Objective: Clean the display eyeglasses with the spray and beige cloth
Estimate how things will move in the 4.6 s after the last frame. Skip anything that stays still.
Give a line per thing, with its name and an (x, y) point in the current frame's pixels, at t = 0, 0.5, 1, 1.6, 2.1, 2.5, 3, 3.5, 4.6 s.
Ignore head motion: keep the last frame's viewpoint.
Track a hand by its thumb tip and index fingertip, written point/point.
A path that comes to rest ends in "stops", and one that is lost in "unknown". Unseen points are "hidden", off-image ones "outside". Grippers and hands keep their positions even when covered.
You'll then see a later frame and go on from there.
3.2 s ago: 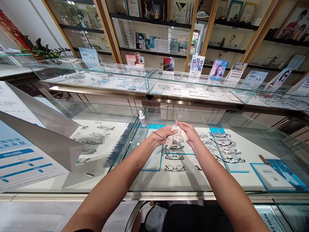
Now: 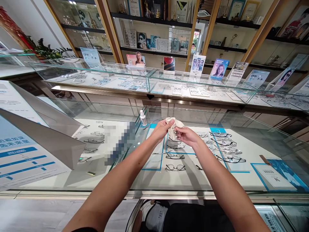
thin metal-framed eyeglasses: (175, 130) (176, 131) (174, 128) (174, 128) (183, 119) (185, 112) (185, 114) (180, 117) (181, 74)
beige cleaning cloth: (174, 127) (172, 129) (172, 125) (172, 124) (163, 122) (163, 126) (157, 130) stops
left hand: (175, 120)/(175, 123) (175, 125)/(174, 122) (174, 124)/(175, 120) (172, 118)/(173, 119) (164, 115)/(162, 118) (167, 121)/(165, 118) (182, 131)/(180, 121) (178, 128)/(179, 129) (150, 75)/(146, 76)
right hand: (175, 128)/(174, 131) (175, 126)/(176, 129) (175, 129)/(174, 131) (174, 127)/(175, 129) (184, 120)/(184, 121) (190, 117)/(191, 118) (191, 116)/(190, 116) (186, 116)/(186, 117) (212, 82)/(210, 76)

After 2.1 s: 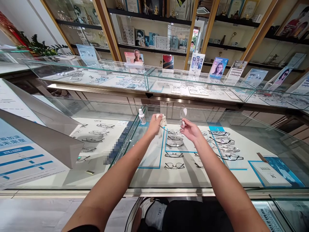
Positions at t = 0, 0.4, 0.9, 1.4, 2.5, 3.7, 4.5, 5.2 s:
thin metal-framed eyeglasses: (182, 118) (184, 111) (184, 113) (179, 115) (179, 73) (187, 78) (184, 77) (187, 80)
beige cleaning cloth: (162, 121) (161, 124) (159, 130) stops
left hand: (163, 114)/(161, 117) (166, 120)/(163, 117) (181, 130)/(179, 120) (177, 126)/(178, 127) (149, 73)/(145, 74) (155, 71)/(150, 70) (152, 69)/(148, 69) (153, 75)/(152, 70)
right hand: (183, 119)/(183, 120) (189, 115)/(189, 116) (189, 115)/(189, 115) (185, 115)/(185, 115) (211, 81)/(209, 75) (224, 84)/(223, 78) (220, 83)/(218, 77) (220, 82)/(216, 78)

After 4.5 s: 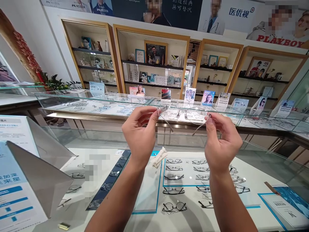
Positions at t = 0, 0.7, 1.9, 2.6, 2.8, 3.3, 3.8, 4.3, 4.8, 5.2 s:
thin metal-framed eyeglasses: (183, 116) (186, 118) (181, 126) (179, 147) (178, 147) (180, 148) (182, 146) (179, 146) stops
left hand: (161, 111)/(158, 111) (162, 116)/(163, 114) (167, 128)/(165, 127) (169, 147)/(168, 146) (168, 147)/(168, 147) stops
right hand: (209, 120)/(207, 115) (210, 118)/(207, 114) (198, 127)/(195, 125) (190, 146)/(188, 146) (190, 145)/(188, 146) (193, 145)/(189, 144) (195, 144)/(191, 143) (191, 144)/(188, 143) stops

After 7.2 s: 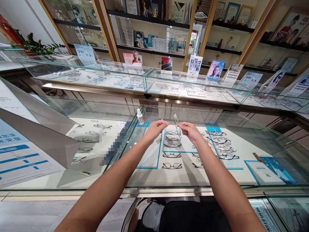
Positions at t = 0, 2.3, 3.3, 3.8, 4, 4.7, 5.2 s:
thin metal-framed eyeglasses: (177, 124) (212, 129) stops
glass display case door: (196, 192) (196, 192) (196, 192) (196, 192) (196, 192) (196, 192) (186, 208)
left hand: (171, 123)/(169, 126) (172, 155)/(165, 143) (150, 168)/(140, 153) (149, 167)/(140, 152) (149, 168)/(140, 152) (149, 169)/(142, 154) (135, 197)/(123, 196)
right hand: (178, 126)/(177, 127) (168, 129)/(174, 136) (180, 166)/(179, 156) (179, 165)/(179, 156) (179, 165)/(180, 156) (183, 165)/(182, 157) (184, 165)/(182, 158)

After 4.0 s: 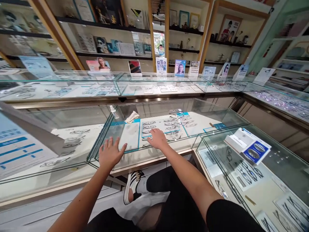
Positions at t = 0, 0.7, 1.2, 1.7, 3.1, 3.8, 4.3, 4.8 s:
thin metal-framed eyeglasses: (175, 111) (175, 111) (175, 111) (175, 111) (175, 111) (174, 113) (177, 111) (170, 102)
glass display case door: (147, 158) (147, 158) (158, 157) (159, 156) (150, 198) stops
left hand: (125, 144)/(118, 138) (125, 145)/(120, 138) (121, 170)/(111, 174) (128, 169)/(131, 169) (103, 154)/(101, 146) (98, 145)/(96, 144) (96, 145)/(95, 144) (96, 145)/(95, 145)
right hand: (148, 138)/(149, 133) (151, 137)/(151, 134) (151, 137)/(151, 134) (151, 137)/(151, 134) (146, 155)/(146, 143) (170, 115)/(171, 115) (174, 111)/(175, 113) (165, 107)/(168, 103)

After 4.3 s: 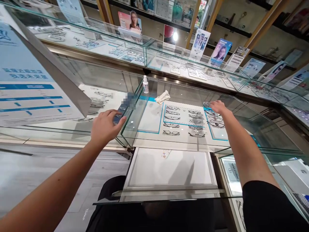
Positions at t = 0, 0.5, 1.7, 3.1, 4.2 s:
thin metal-framed eyeglasses: (209, 105) (210, 91) (154, 120) (152, 104) (151, 110)
blue advertising tent card: (29, 84) (29, 84) (29, 84) (29, 84) outside
left hand: (125, 117)/(122, 115) (124, 118)/(122, 116) (118, 118)/(111, 110) (117, 118)/(111, 110) (82, 111)/(17, 99)
right hand: (210, 104)/(209, 106) (208, 97)/(211, 93) (148, 125)/(155, 119) (147, 107)/(152, 105) (158, 142)/(157, 134)

